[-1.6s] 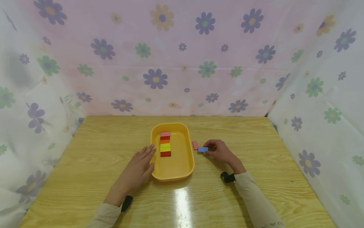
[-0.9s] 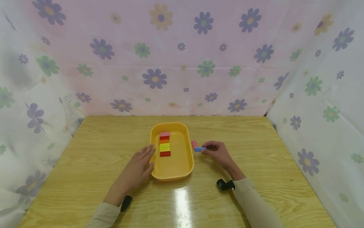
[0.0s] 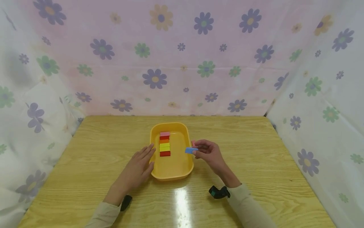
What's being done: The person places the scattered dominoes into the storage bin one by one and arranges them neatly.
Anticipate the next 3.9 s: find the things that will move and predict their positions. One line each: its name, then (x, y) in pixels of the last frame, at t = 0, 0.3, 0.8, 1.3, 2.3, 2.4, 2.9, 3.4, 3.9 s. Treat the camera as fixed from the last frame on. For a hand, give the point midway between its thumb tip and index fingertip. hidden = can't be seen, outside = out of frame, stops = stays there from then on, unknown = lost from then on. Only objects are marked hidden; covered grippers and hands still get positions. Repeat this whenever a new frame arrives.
blue domino: (192, 151) (185, 151) (172, 149) (167, 149) (167, 161) (167, 161) (166, 158) stops
right hand: (190, 148) (183, 149) (170, 146) (165, 145) (167, 154) stops

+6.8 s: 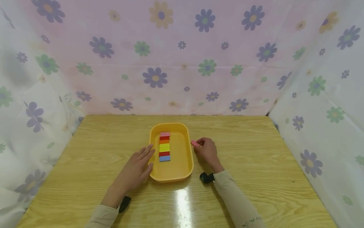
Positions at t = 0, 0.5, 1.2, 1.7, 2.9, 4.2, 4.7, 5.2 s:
pink domino: (195, 144) (196, 144) (203, 141) (203, 145) (201, 148) (177, 153) (167, 158) (164, 166)
right hand: (192, 146) (194, 146) (200, 143) (202, 144) (201, 145) (175, 151) (165, 155) (163, 160)

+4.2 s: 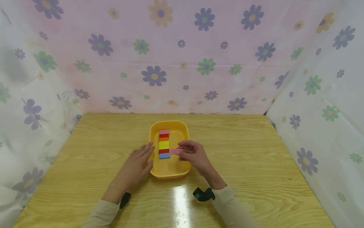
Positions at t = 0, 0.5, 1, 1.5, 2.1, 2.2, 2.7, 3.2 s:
pink domino: (176, 151) (166, 156) (163, 164) (164, 165) (163, 161) stops
right hand: (174, 149) (164, 153) (162, 158) (164, 158) (164, 154) stops

